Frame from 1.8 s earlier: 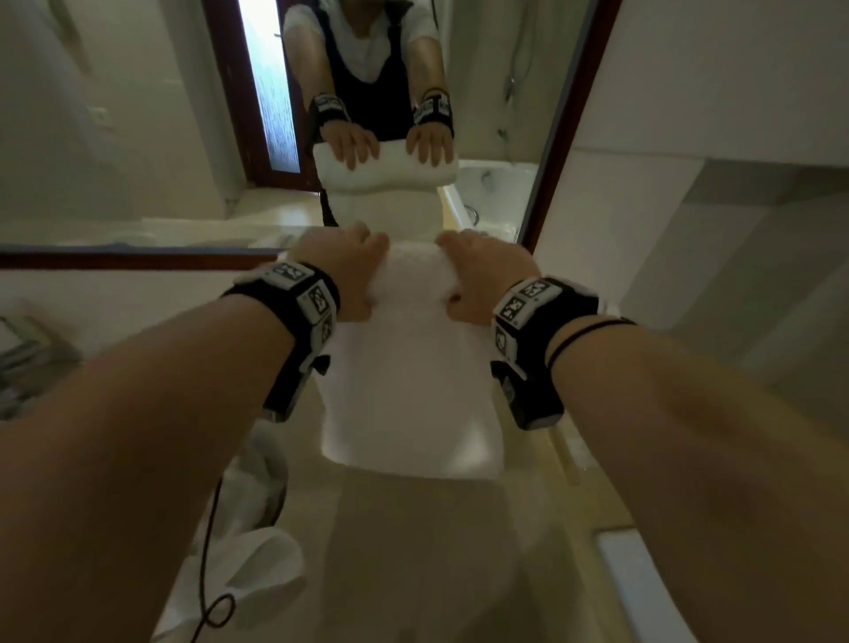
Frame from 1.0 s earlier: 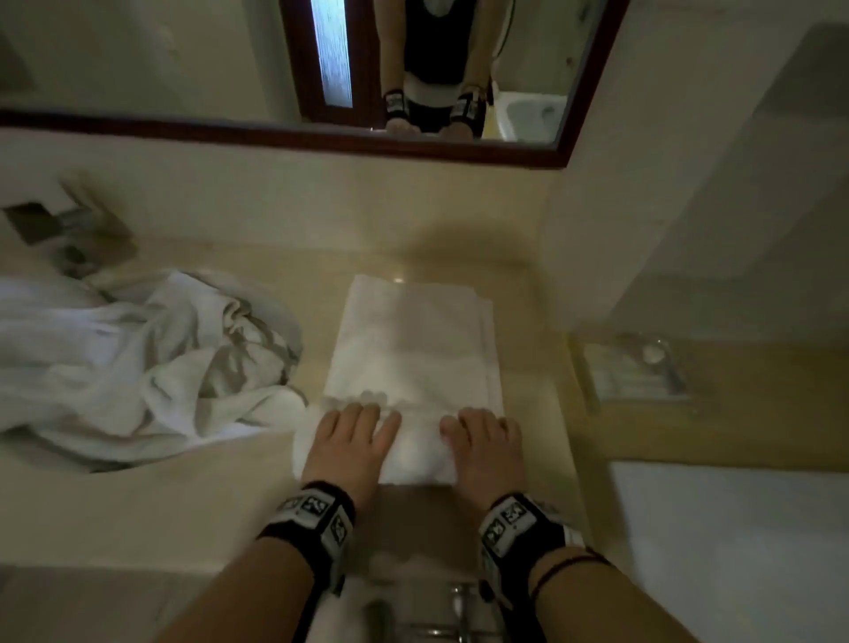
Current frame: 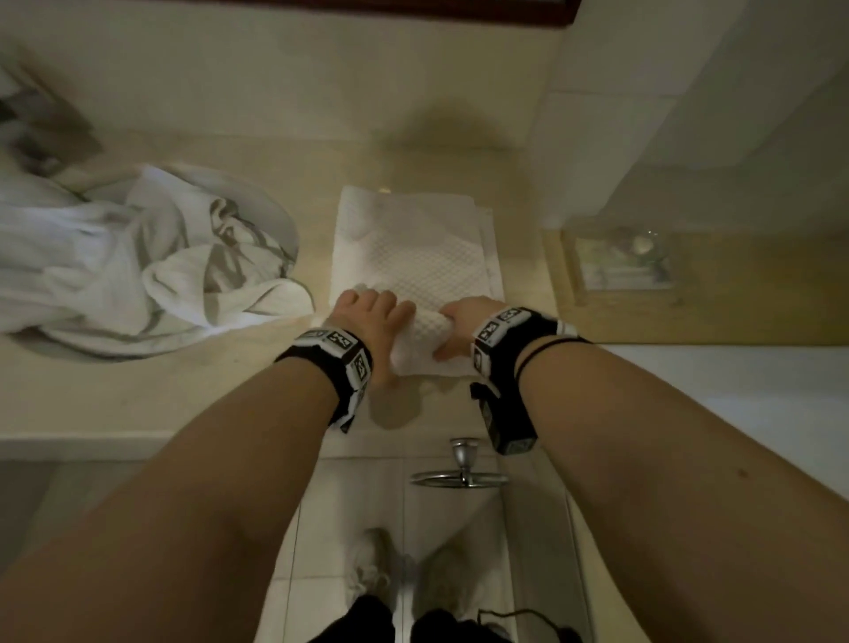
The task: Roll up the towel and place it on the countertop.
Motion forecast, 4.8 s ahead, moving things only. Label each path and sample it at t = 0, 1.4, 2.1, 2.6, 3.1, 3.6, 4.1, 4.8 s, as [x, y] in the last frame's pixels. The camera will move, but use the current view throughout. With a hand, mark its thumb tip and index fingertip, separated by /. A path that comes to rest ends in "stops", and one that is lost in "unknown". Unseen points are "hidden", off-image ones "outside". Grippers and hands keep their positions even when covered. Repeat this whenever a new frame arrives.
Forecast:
white textured towel (folded, rolled): [414, 292] [407, 245] [398, 234] [391, 207] [390, 246] [381, 252] [369, 260] [287, 228]
left hand: [398, 373]/[409, 303] [394, 294]/[401, 256] [387, 269]/[391, 209] [380, 208]/[375, 177] [354, 262]/[376, 226] [356, 257]/[377, 205] [340, 272]/[365, 213] [222, 247]/[271, 149]
right hand: [441, 369]/[439, 327] [421, 253]/[421, 240] [436, 237]/[432, 226] [405, 241]/[404, 188] [391, 232]/[411, 228] [394, 264]/[394, 226] [396, 305]/[380, 216] [334, 258]/[307, 158]

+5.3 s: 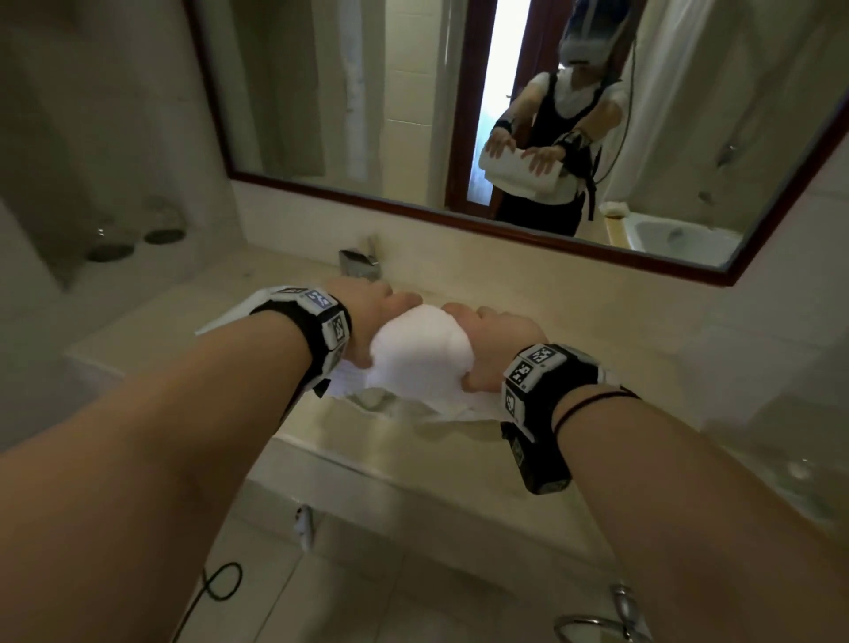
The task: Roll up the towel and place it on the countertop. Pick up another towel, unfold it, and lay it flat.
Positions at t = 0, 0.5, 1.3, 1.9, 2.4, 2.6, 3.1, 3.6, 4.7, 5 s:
white textured towel (folded, rolled): [419, 351] [279, 309] [299, 252] [308, 281] [302, 281] [300, 279] [290, 270] stops
white towel with embossed footprints: [444, 411] [444, 411] [444, 411] [444, 411] [444, 411] [444, 411] [444, 411] [444, 411] [422, 380] [430, 341]
left hand: [389, 371]/[416, 299] [211, 301]/[249, 245] [258, 226]/[279, 198] [265, 269]/[286, 239] [267, 267]/[278, 248] [268, 266]/[281, 252] [277, 267]/[293, 248] [274, 284]/[282, 273] [395, 352]/[409, 335] [426, 326]/[428, 300]
right hand: [454, 376]/[443, 309] [282, 312]/[274, 252] [295, 240]/[291, 203] [299, 257]/[305, 250] [290, 267]/[294, 239] [301, 268]/[298, 244] [307, 279]/[310, 260] [347, 337]/[358, 326] [452, 352]/[463, 356] [452, 280]/[461, 270]

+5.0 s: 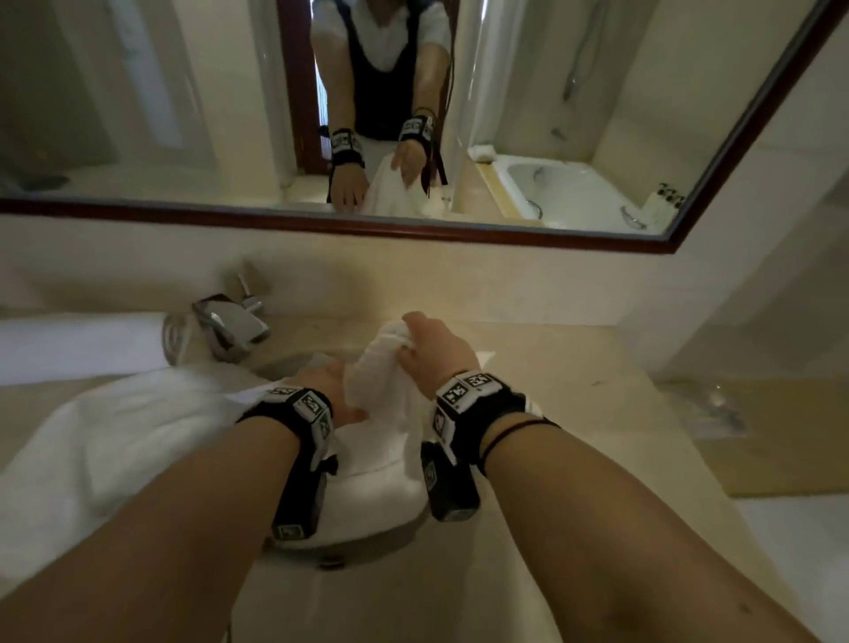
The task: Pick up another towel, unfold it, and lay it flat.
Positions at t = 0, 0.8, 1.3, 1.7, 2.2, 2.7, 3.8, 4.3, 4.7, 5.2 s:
white towel with embossed footprints: [382, 424] [487, 375] [606, 408] [548, 437] [520, 439] [521, 473] [525, 441] [529, 484] [545, 487] [531, 469]
left hand: [372, 409]/[359, 362] [555, 289]/[549, 289] [763, 292]/[704, 280] [576, 295]/[554, 298] [513, 389]/[499, 356] [527, 429]/[514, 404] [508, 364]/[499, 345] [605, 471]/[584, 434] [594, 487]/[572, 448] [564, 400]/[544, 366]
right hand: [401, 343]/[405, 319] [529, 435]/[665, 328] outside [714, 322]/[699, 304] [590, 409]/[585, 373] [601, 440]/[588, 420] [606, 379]/[597, 361] [667, 471]/[661, 472] [742, 490]/[734, 478] [612, 385]/[606, 359]

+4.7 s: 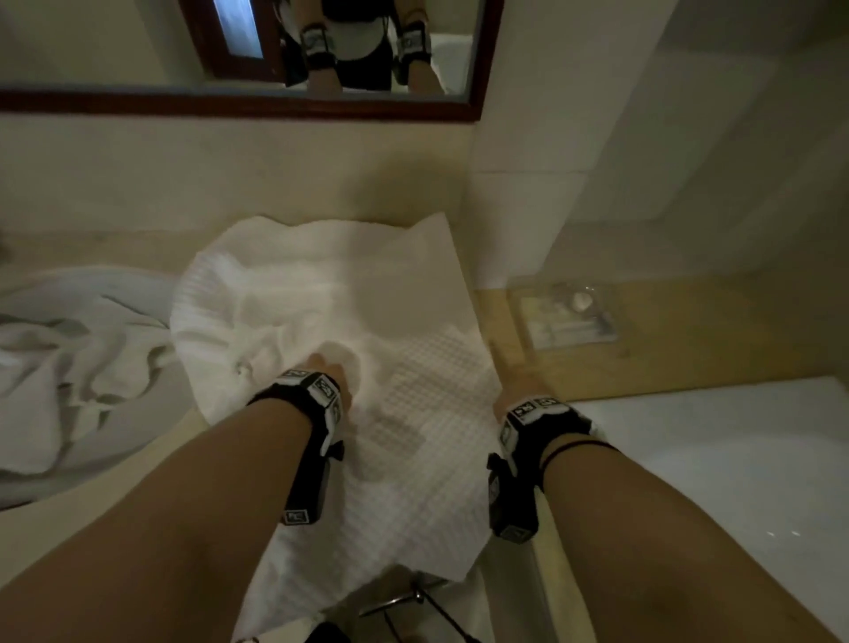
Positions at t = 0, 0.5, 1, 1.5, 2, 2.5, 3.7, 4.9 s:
white towel with embossed footprints: [365, 404] [353, 361] [337, 334] [328, 335] [346, 361] [344, 361] [365, 349] [337, 382]
left hand: [345, 405]/[342, 364] [351, 311]/[342, 274] [249, 229]/[248, 211] [216, 218]/[193, 195] [299, 322]/[284, 274] [314, 284]/[292, 269] [348, 291]/[337, 242] [234, 323]/[202, 290]
right hand: [508, 397]/[514, 385] [404, 291]/[410, 262] [418, 267]/[429, 240] [402, 234]/[409, 220] [392, 307]/[416, 275] [366, 290]/[392, 266] [457, 253]/[450, 230] [335, 322]/[345, 289]

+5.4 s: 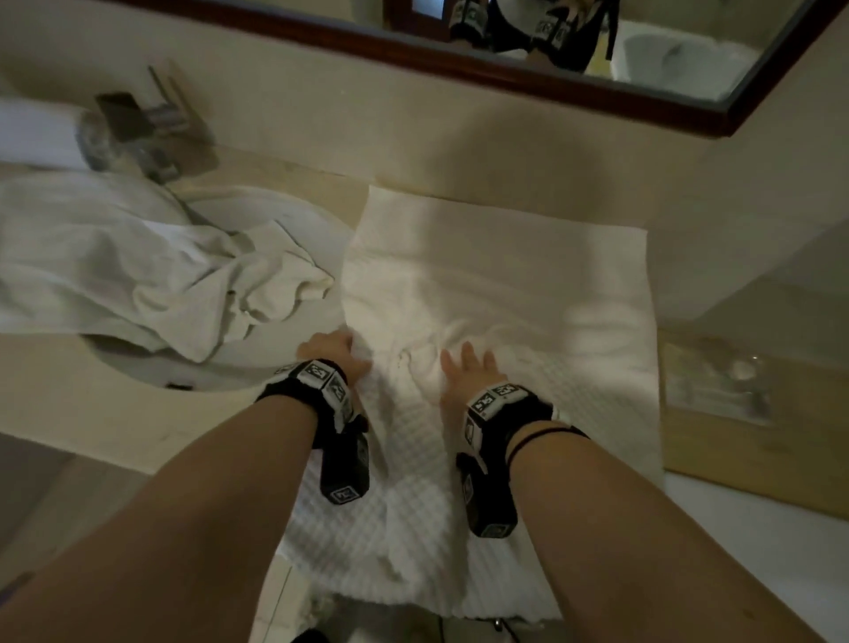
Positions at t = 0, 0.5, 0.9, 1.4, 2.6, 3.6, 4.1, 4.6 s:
white towel with embossed footprints: [471, 384] [446, 374] [435, 382] [447, 404] [476, 415] [461, 424] [456, 429] [462, 455]
left hand: [365, 349]/[340, 340] [323, 323]/[312, 328] [342, 376]/[322, 349] [277, 393]/[259, 362] [522, 531]/[534, 476] [492, 529]/[503, 466] [441, 512]/[447, 453] outside/[455, 616]
right hand: [439, 404]/[445, 350] [451, 366]/[467, 339] [422, 406]/[443, 359] [420, 487]/[440, 427] [585, 642]/outside outside outside/[550, 616] [528, 642]/[533, 638]

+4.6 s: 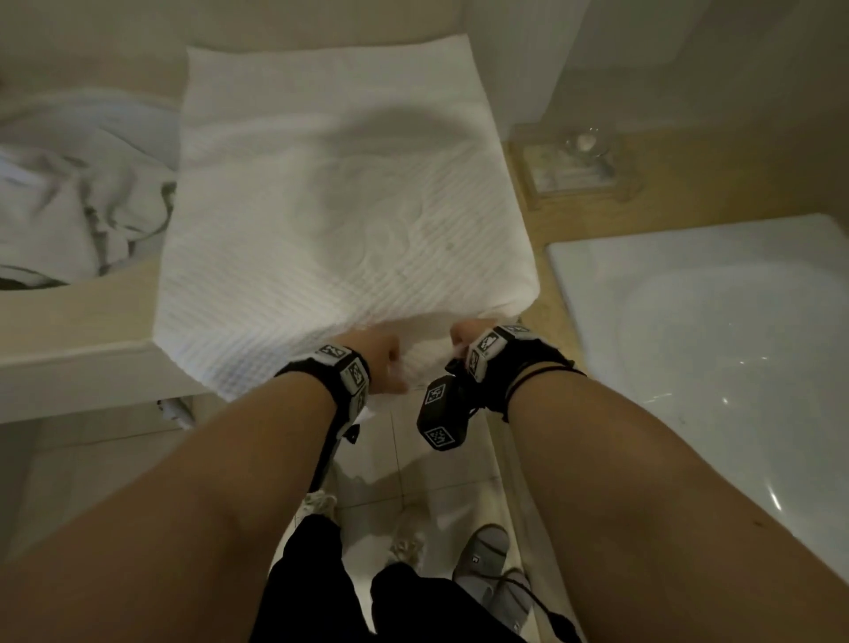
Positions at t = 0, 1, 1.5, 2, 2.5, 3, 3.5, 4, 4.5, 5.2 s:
white towel with embossed footprints: [348, 225] [351, 229] [352, 222] [351, 206] [343, 203] [351, 198] [355, 182] [362, 181] [347, 189] [341, 213]
left hand: [410, 382]/[395, 357] [365, 328]/[369, 327] [324, 287]/[312, 259] [287, 199]/[277, 186] [273, 107]/[246, 86] [276, 82]/[242, 70] [314, 80]/[298, 60] [316, 76]/[281, 57] [312, 79]/[277, 57] [313, 128]/[285, 102]
right hand: [448, 341]/[454, 341] [471, 355]/[498, 315] [441, 274]/[454, 250] [412, 211]/[418, 182] [374, 116]/[388, 96] [369, 95]/[380, 75] [347, 76]/[362, 59] [403, 68]/[443, 54] [331, 87]/[361, 64] [355, 145]/[375, 117]

